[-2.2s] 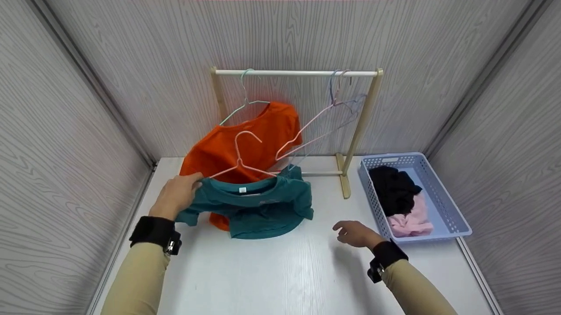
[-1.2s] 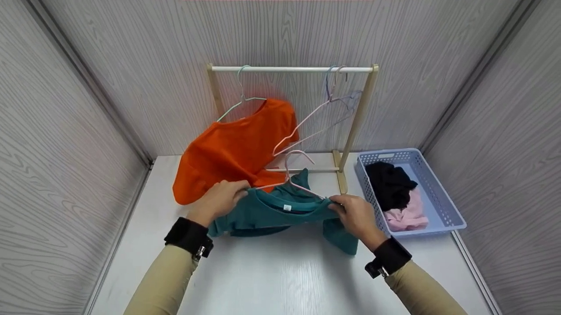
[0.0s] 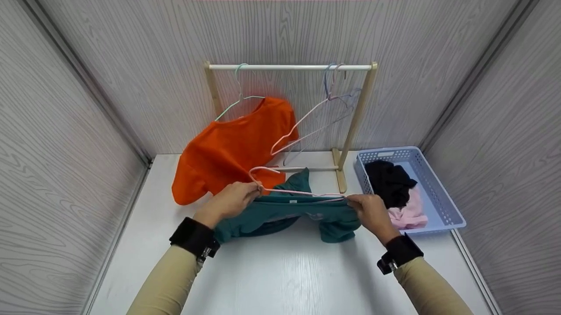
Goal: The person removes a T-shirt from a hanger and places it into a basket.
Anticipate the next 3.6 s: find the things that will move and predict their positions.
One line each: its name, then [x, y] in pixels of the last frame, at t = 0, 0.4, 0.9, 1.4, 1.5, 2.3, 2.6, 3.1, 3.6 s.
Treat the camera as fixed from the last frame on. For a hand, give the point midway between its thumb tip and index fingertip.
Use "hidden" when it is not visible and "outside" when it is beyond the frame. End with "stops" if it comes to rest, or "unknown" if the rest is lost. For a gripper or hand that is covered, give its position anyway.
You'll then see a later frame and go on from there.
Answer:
teal T-shirt: [288, 214] [289, 215] [285, 215] [299, 212] [298, 212] [286, 238] stops
pink wire hanger: [265, 192] [275, 187] [298, 172] [309, 163] [307, 163] [308, 154] [320, 128] [330, 100] [337, 106]
left hand: [259, 191] [268, 188] [293, 172] [305, 165] [304, 165] [305, 157] [312, 129] [321, 99] [325, 110]
right hand: [344, 197] [328, 196] [301, 209] [272, 219] [267, 226] [306, 238] [330, 244] [340, 245] [337, 247]

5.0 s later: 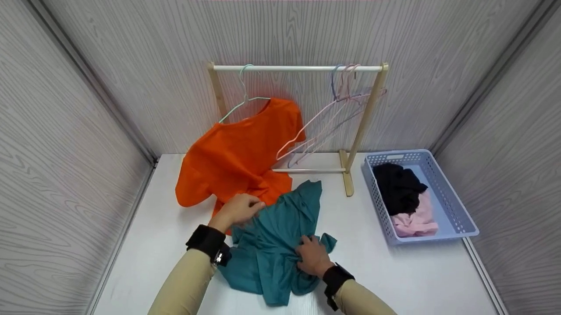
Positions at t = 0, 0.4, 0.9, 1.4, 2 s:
teal T-shirt: [277, 241] [308, 249] [310, 245] [316, 245] [345, 215]
right hand: [296, 254] [338, 234] [315, 247] [330, 234] [353, 190]

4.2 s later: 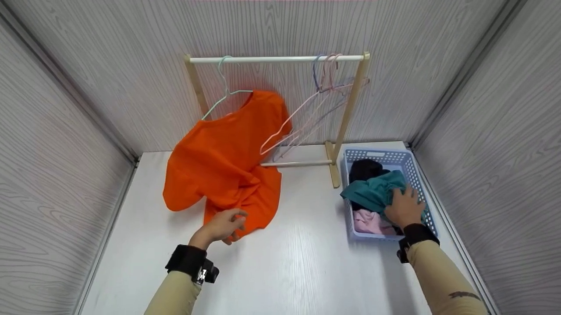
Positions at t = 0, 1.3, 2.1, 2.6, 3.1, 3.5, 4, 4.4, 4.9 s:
orange T-shirt: [228, 159] [228, 159] [240, 161] [238, 155] [225, 156] [215, 180] [221, 201] [241, 202] [273, 207]
mint green wire hanger: [228, 97] [228, 97] [230, 97] [226, 84] [203, 86] [191, 131] [214, 166] [249, 171] [287, 169]

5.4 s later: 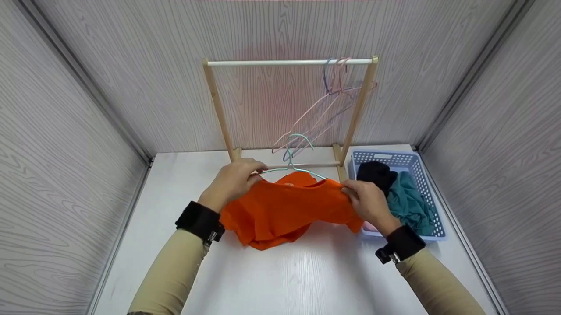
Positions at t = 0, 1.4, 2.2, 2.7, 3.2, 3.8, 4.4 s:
orange T-shirt: [286, 207] [287, 211] [281, 211] [283, 220] stops
mint green wire hanger: [291, 171] [276, 172] [294, 164] [267, 172] [232, 173] [262, 106] [285, 93]
left hand: [262, 171] [267, 174] [287, 165] [260, 170] [220, 172] [250, 105] [278, 92]
right hand: [337, 184] [339, 191] [278, 212] [311, 212] [335, 213] [343, 210] [353, 216]

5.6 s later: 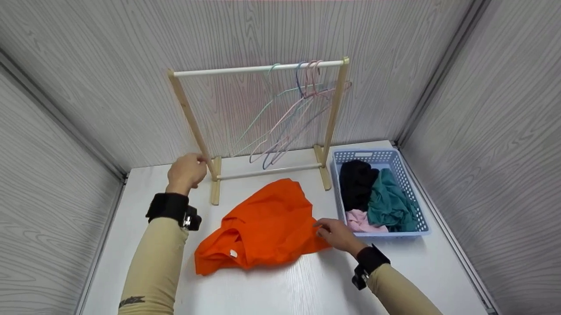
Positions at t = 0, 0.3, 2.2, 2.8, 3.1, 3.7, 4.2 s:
orange T-shirt: [266, 228] [264, 228] [284, 256] [307, 214] [345, 160] [369, 170] [372, 173]
left hand: [200, 158] [201, 190] [210, 216] [206, 214] [205, 217] [201, 227] [206, 231]
right hand: [311, 224] [284, 222] [282, 254] [307, 192] [351, 145] [359, 181] [363, 191]

